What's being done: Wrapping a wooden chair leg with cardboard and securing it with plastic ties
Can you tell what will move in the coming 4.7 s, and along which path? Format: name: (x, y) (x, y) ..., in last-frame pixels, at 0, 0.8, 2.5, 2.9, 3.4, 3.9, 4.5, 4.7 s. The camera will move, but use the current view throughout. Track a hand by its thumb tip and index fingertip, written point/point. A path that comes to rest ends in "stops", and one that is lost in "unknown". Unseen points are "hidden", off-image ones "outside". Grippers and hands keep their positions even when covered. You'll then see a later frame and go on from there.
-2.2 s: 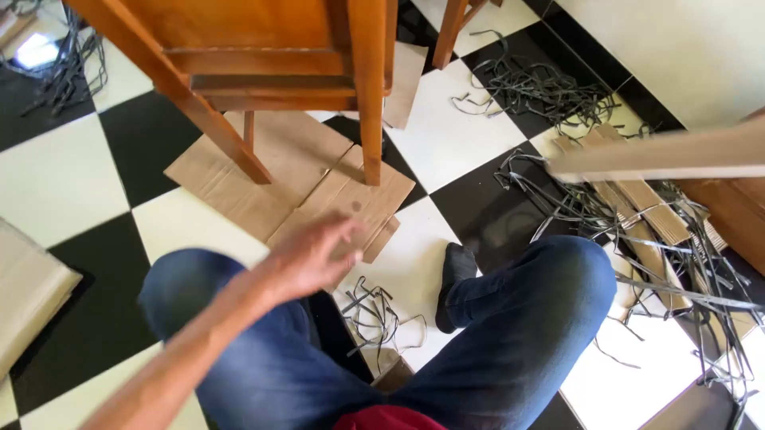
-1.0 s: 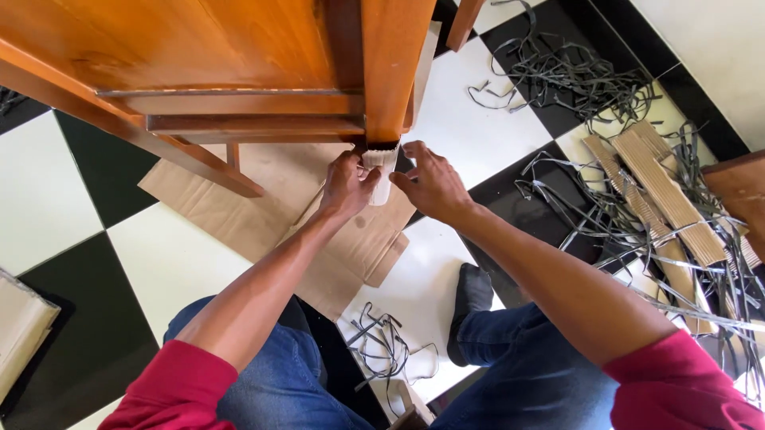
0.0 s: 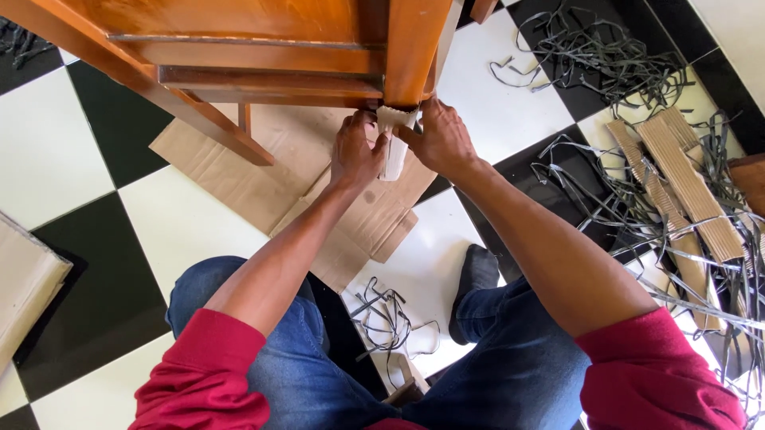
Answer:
corrugated cardboard strip: (393, 142) (393, 139) (396, 130) (396, 130) (396, 130) (396, 130) (396, 130) (392, 115)
dark plastic tie: hidden hidden (387, 285) (387, 270) (415, 251) (383, 276) (425, 104) (413, 102)
left hand: (383, 136)/(374, 123) (387, 148)/(374, 127) (388, 278)/(386, 277) (388, 270)/(387, 268) (420, 267)/(412, 259) (347, 274)/(339, 262) (397, 135)/(368, 112) (407, 104)/(374, 96)
right hand: (396, 128)/(410, 106) (394, 137)/(412, 110) (452, 123)/(459, 125) (456, 134)/(463, 124) (419, 203)/(420, 194) (411, 288)/(416, 309) (443, 125)/(437, 129) (411, 107)/(406, 101)

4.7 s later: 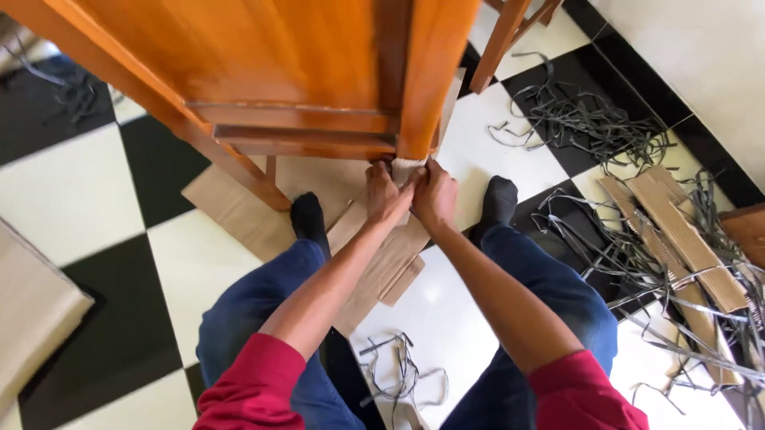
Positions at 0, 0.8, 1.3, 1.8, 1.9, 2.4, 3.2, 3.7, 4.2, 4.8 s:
corrugated cardboard strip: (406, 179) (390, 184) (390, 185) (387, 188) (389, 189) (389, 187) (391, 169) stops
dark plastic tie: (424, 168) (421, 173) (431, 200) (429, 200) (432, 202) (421, 207) (386, 181) (393, 179) (387, 184) (394, 182)
left hand: (419, 170)/(390, 162) (395, 165)/(402, 169) (395, 162)/(401, 159) (389, 167)/(398, 162) (391, 168)/(398, 166) (388, 164)/(388, 158) (395, 176)/(393, 173) (398, 183)/(399, 180) (395, 187)/(396, 187) (386, 196)/(388, 197)
right hand: (423, 173)/(419, 168) (385, 174)/(400, 175) (391, 176)/(396, 170) (397, 180)/(403, 169) (397, 180)/(402, 168) (392, 178)/(408, 173) (413, 172)/(418, 185) (411, 185)/(413, 187) (397, 184)/(406, 191) (402, 179)/(401, 170)

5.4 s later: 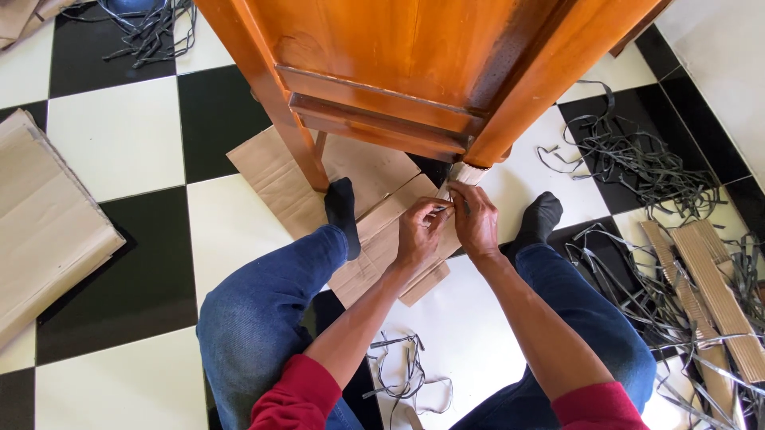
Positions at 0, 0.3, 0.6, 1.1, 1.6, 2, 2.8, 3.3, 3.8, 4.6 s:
dark plastic tie: (447, 199) (440, 191) (437, 183) (437, 183) (451, 181) (449, 184) (449, 190) (454, 187) stops
left hand: (453, 209)/(453, 207) (437, 205)/(435, 197) (447, 188)/(448, 190) (438, 186)/(442, 188) (436, 188)/(446, 184) (438, 183)/(444, 183) (448, 193)/(443, 187) (446, 195)/(454, 188) (446, 191)/(450, 188) (447, 188)/(450, 178)

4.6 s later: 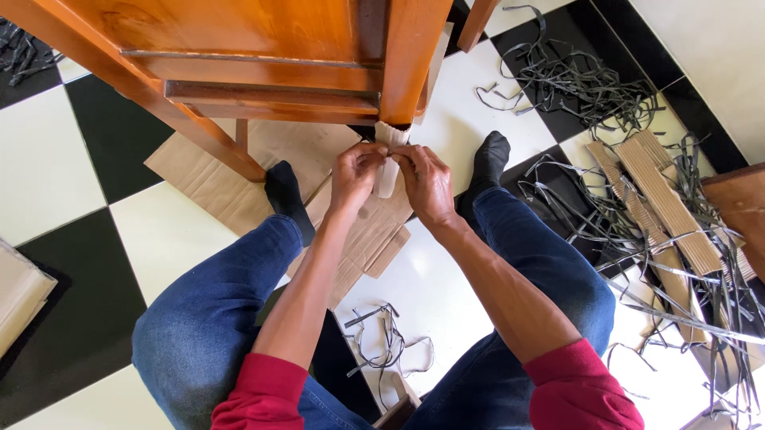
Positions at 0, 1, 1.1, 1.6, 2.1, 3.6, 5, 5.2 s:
left hand: (386, 157)/(386, 146) (376, 149)/(377, 156) (372, 148)/(377, 154) (383, 148)/(380, 159) (357, 147)/(365, 152) (338, 139)/(349, 147) (390, 154)/(391, 158) (393, 152)/(394, 157)
right hand: (396, 157)/(395, 153) (396, 160)/(391, 156) (395, 162)/(390, 157) (392, 162)/(386, 157) (403, 158)/(397, 153) (403, 156)/(396, 167) stops

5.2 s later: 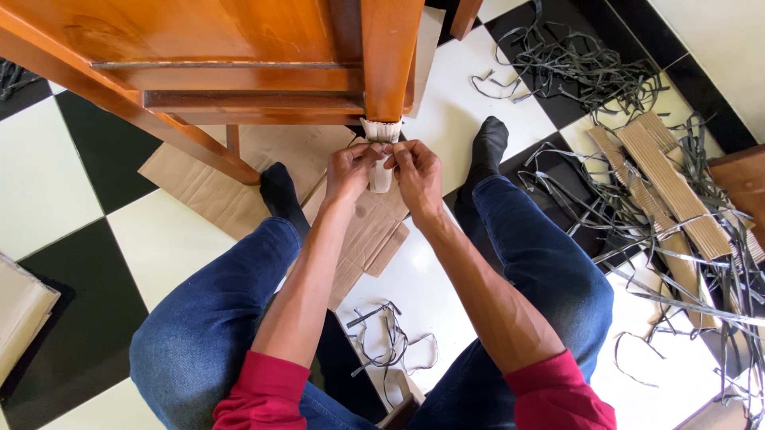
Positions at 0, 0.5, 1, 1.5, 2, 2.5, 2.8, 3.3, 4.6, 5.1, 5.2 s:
dark plastic tie: (381, 146) (383, 147) (378, 148) (372, 149) (370, 147) (372, 144) (376, 142) (379, 146) (398, 182) stops
dark plastic tie: hidden hidden hidden hidden hidden hidden hidden hidden (370, 309) (385, 319) (383, 321)
left hand: (386, 147)/(387, 152) (384, 152)/(384, 149) (386, 154)/(386, 151) (386, 157)/(382, 152) (374, 152)/(377, 155) (369, 152)/(373, 148) (377, 154)/(375, 151) (364, 151)/(361, 151) (381, 317)/(368, 309) (386, 324)/(382, 317) (387, 326)/(384, 319)
right hand: (399, 146)/(388, 151) (396, 159)/(398, 156) (393, 159)/(391, 152) (388, 152)/(390, 148) (383, 158)/(380, 148) (382, 150)/(382, 151) (383, 147)/(387, 156) (400, 146)/(397, 156) (397, 281)/(389, 279) (395, 312)/(389, 314) (392, 312)/(387, 313)

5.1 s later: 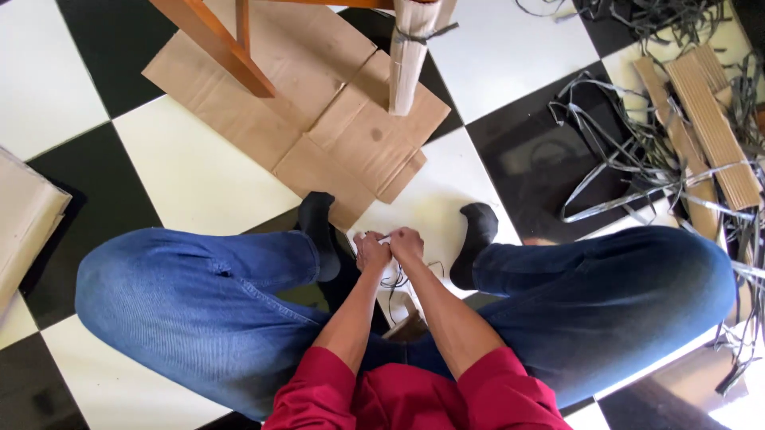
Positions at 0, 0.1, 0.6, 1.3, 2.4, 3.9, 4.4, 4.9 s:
dark plastic tie: (384, 240) (382, 241) (387, 237) (399, 224) (358, 187) (382, 134) (403, 51) (354, 46)
left hand: (385, 244)/(381, 238) (386, 246)/(383, 241) (389, 245)/(392, 248) (402, 256)/(400, 256) (326, 156)/(353, 168) (346, 106)/(336, 90) (387, 96)/(380, 81) (315, 70)/(315, 65)
right hand: (395, 233)/(388, 235) (392, 233)/(387, 235) (391, 227)/(390, 225) (415, 210)/(415, 205) (384, 202)/(378, 201) (415, 145)/(410, 134) (431, 48)/(433, 41) (395, 50)/(396, 45)

